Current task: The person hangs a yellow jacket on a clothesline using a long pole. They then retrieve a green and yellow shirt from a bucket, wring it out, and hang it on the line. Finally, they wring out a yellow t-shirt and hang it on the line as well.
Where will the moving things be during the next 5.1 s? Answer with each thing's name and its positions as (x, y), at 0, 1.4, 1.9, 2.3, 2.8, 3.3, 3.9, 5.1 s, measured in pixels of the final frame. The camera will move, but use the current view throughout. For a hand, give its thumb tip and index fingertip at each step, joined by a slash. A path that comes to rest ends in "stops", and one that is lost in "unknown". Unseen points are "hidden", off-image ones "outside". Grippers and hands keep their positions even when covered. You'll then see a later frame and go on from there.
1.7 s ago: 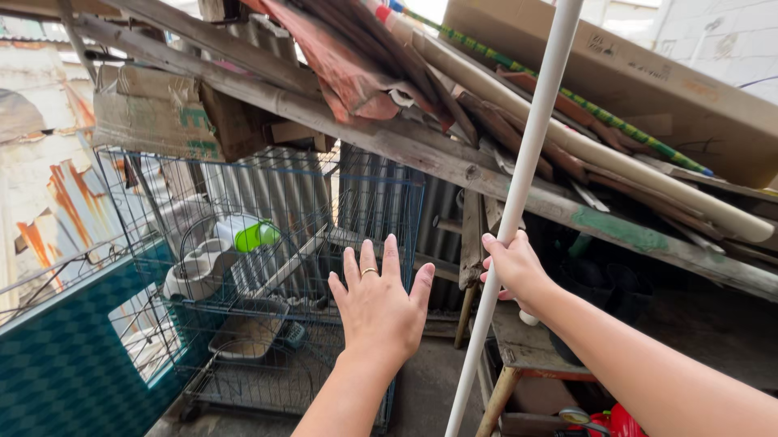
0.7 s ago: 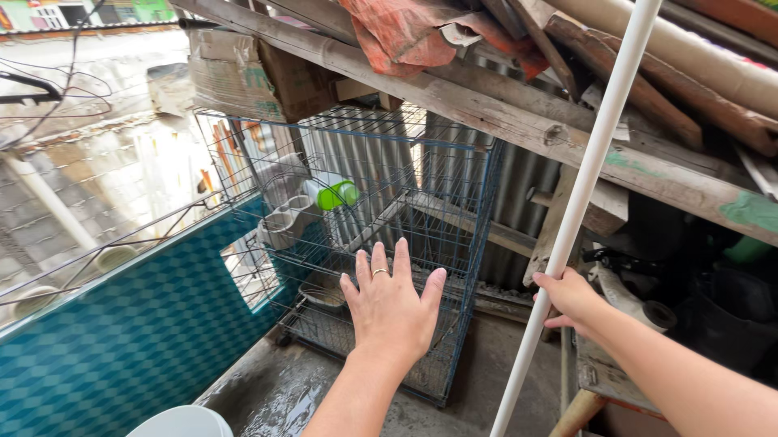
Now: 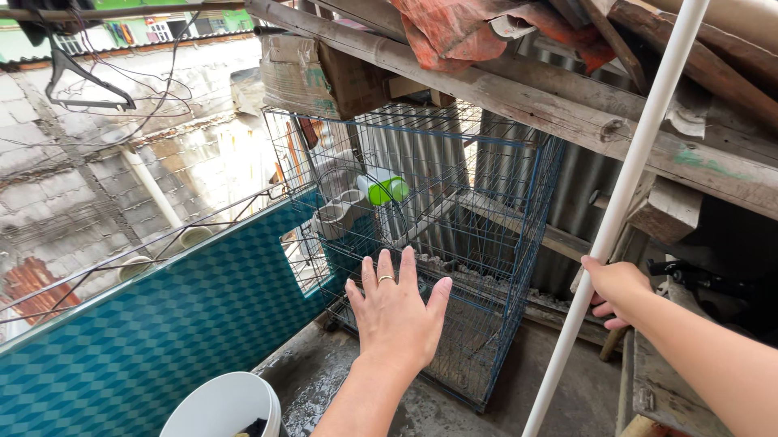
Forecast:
long white pole: (604, 240) (609, 323) stops
left hand: (444, 282)/(402, 246) (454, 383)/(403, 318) outside/(361, 422) outside outside outside outside outside
right hand: (586, 259)/(588, 284) outside outside outside outside outside outside (215, 424)/(246, 401)

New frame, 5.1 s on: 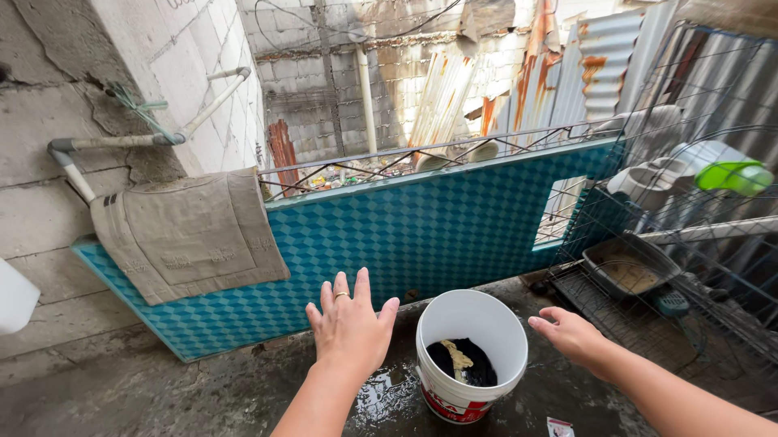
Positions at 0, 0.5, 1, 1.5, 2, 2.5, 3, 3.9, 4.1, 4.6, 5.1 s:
white plastic bucket with red label: (469, 358) (469, 358) (463, 324) (454, 323) (445, 322) (467, 325) (522, 331) hidden hidden hidden hidden
left hand: (393, 301)/(358, 270) (385, 302)/(361, 282) (403, 322)/(384, 303) (412, 326)/(393, 312) (440, 303)/(442, 304) (416, 296)/(403, 284) (455, 278)/(439, 250) outside unknown
right hand: (531, 320)/(543, 313) (502, 326)/(522, 328) (504, 330)/(509, 358) (495, 361)/(508, 371) (441, 338)/(442, 334) (481, 291)/(484, 294) (541, 264)/(551, 270) unknown

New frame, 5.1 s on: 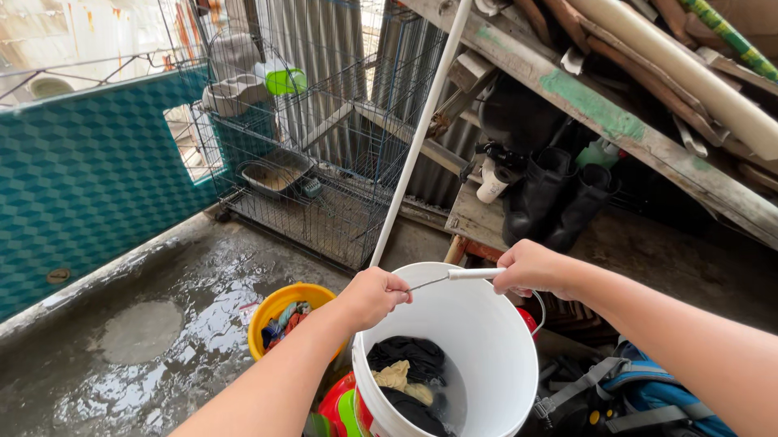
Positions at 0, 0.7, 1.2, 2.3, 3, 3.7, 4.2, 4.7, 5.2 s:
white plastic bucket with red label: (442, 358) (418, 359) (416, 360) (413, 360) (433, 368) (434, 371) (423, 387) stops
pale yellow shirt: (400, 381) (400, 381) (400, 381) (400, 381) (400, 381) (400, 381) (400, 381) (400, 381) outside
left hand: (405, 298)/(410, 300) (373, 313)/(377, 314) (363, 329)/(359, 311) (319, 349)/(301, 324) (345, 372)/(337, 347) (372, 401)/(361, 373) (363, 385)/(343, 346) (348, 387)/(332, 343) (341, 389)/(330, 344)
right hand: (501, 291)/(511, 294) (463, 306)/(471, 306) (461, 324)/(465, 323) (424, 299)/(439, 301) (443, 303)/(458, 304) (510, 300)/(505, 272) (429, 370)/(425, 367) (370, 432)/(354, 418) (397, 396)/(392, 379)

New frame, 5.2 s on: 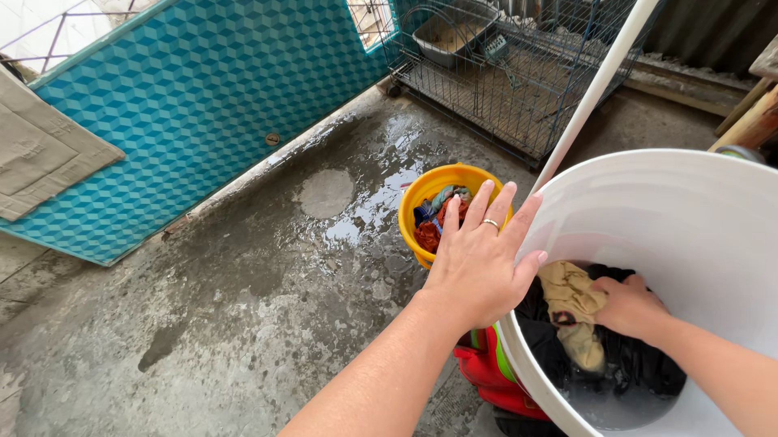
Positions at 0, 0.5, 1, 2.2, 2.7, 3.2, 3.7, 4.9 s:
pale yellow shirt: (574, 306) (574, 312) (572, 307) outside outside hidden outside outside
left hand: (540, 255)/(533, 192) (535, 256)/(534, 193) (536, 252)/(540, 186) (741, 175)/(722, 166) (741, 83)/(728, 73) (760, 331)/(711, 192) (720, 242)/(716, 226) (680, 262)/(662, 226)
right hand: (594, 314)/(589, 293) (609, 310)/(615, 291) (600, 299)/(603, 289) (734, 272)/(736, 222) (658, 288)/(649, 269) (749, 252)/(732, 220) outside/(766, 139) (678, 272)/(661, 249)

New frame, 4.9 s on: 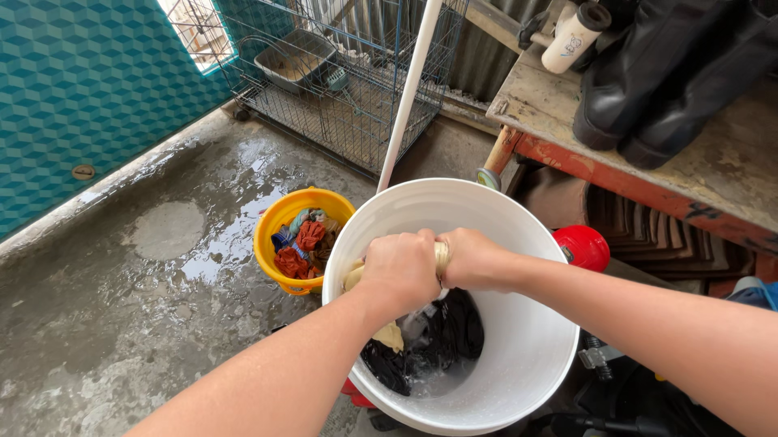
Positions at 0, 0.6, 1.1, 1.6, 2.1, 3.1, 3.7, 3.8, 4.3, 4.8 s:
pale yellow shirt: (407, 277) (432, 237) (446, 243) (468, 190) (446, 194) (438, 179) (435, 174) (427, 175) (416, 183) (384, 186)
left hand: (435, 279)/(424, 252) (455, 192)/(453, 194) (456, 191)/(443, 175) (464, 207)/(479, 229) (487, 266)/(472, 249) (484, 158)/(481, 148) (475, 185)/(469, 176) (462, 182)/(458, 178) (459, 193)/(445, 190) (408, 196)/(367, 176)
right hand: (440, 284)/(431, 266) (418, 271)/(420, 211) (400, 240)/(410, 237) (450, 173)/(448, 171) (432, 196)/(443, 187) (496, 215)/(424, 221) (405, 246)/(433, 248) (402, 250)/(426, 255) (398, 268)/(403, 261) (437, 257)/(449, 209)

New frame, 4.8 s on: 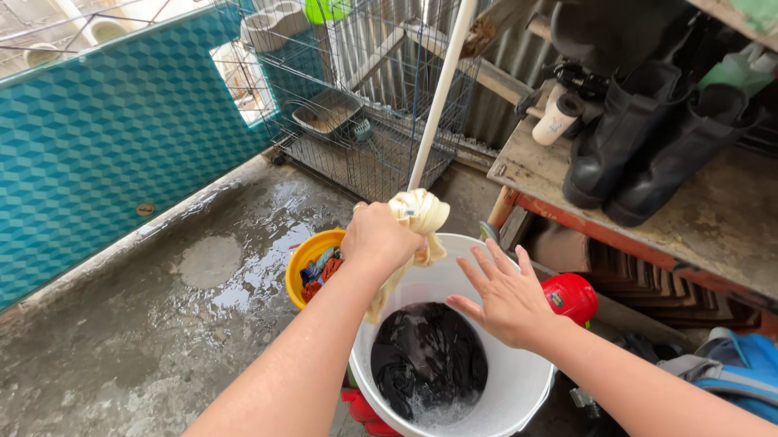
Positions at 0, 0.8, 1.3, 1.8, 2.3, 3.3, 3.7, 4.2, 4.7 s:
pale yellow shirt: (407, 233) (297, 199) (217, 223) (97, 201) (127, 136) (171, 113) (149, 110) (145, 124) (149, 110)
left hand: (428, 244)/(392, 223) (304, 153)/(268, 165) (198, 154)/(202, 180) (21, 161)/(34, 177) (51, 131)/(41, 139) (43, 19)/(66, 24) (97, 35)/(112, 34) outside (62, 3)/(90, 22)
right hand: (453, 300)/(465, 255) (453, 271)/(436, 231) (204, 206)/(205, 194) (153, 131)/(151, 147) (127, 33)/(124, 52) outside (165, 38)/(165, 31) (157, 34)/(164, 45) outside/(153, 15)

